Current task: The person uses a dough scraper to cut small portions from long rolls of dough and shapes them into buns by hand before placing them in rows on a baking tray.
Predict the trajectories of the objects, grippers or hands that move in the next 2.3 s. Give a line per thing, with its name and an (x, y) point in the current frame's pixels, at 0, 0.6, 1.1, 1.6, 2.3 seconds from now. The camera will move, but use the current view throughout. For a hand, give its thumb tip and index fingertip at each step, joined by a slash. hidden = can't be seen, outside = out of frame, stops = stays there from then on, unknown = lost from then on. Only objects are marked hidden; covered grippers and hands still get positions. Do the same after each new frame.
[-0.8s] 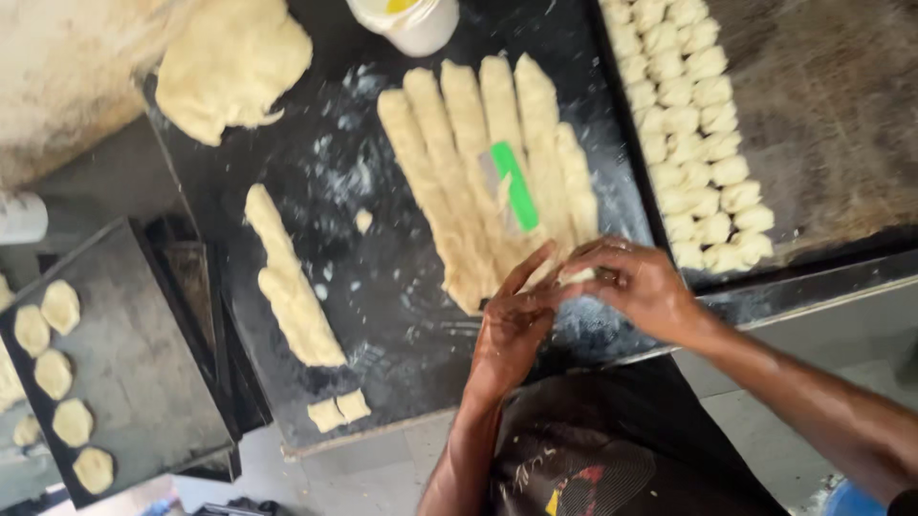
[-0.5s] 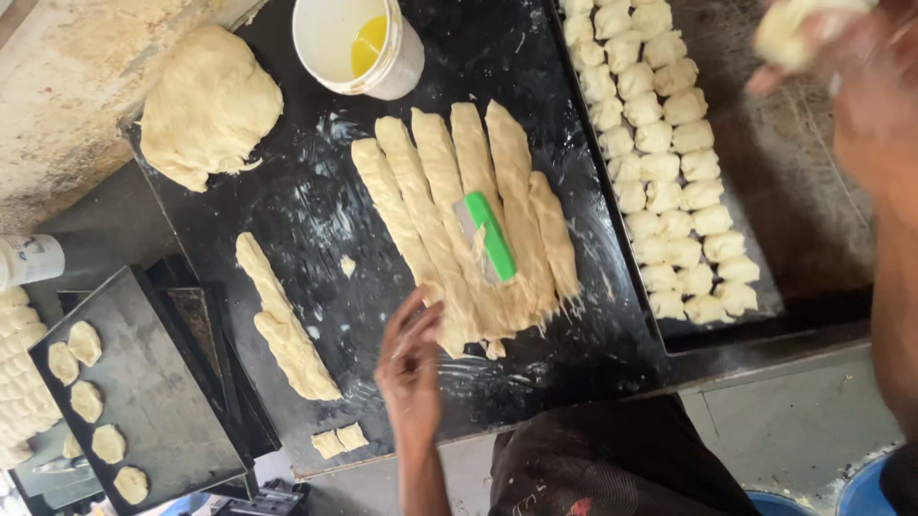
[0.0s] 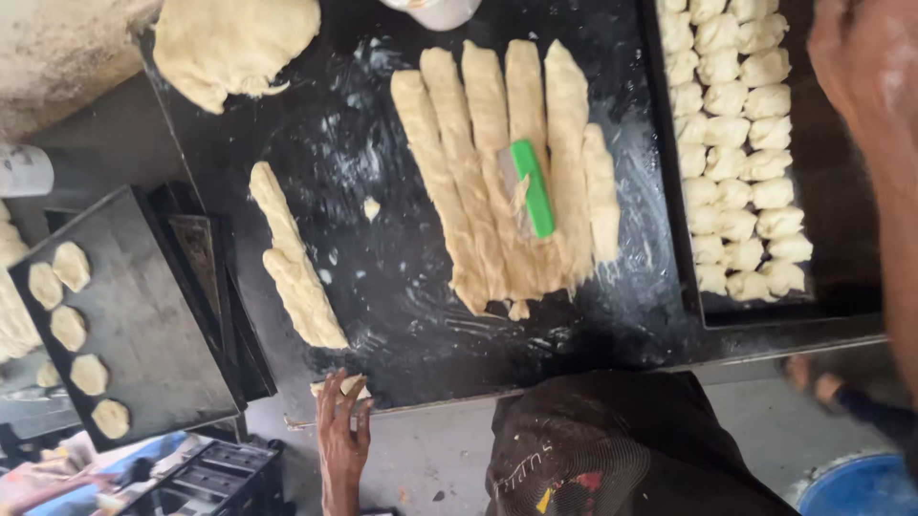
small square dough piece: (354, 387) (398, 380) (455, 377) (437, 395) (499, 353)
small torn dough lump: hidden (588, 265) (500, 404) hidden hidden
left hand: (363, 403)/(359, 382) (396, 390)/(397, 365) (452, 384)/(460, 358) (444, 398)/(459, 369) (495, 358)/(492, 330)
right hand: (792, 26)/(799, 2) (587, 268)/(582, 254) (517, 405)/(505, 381) (462, 422)/(445, 406) (508, 382)/(487, 348)

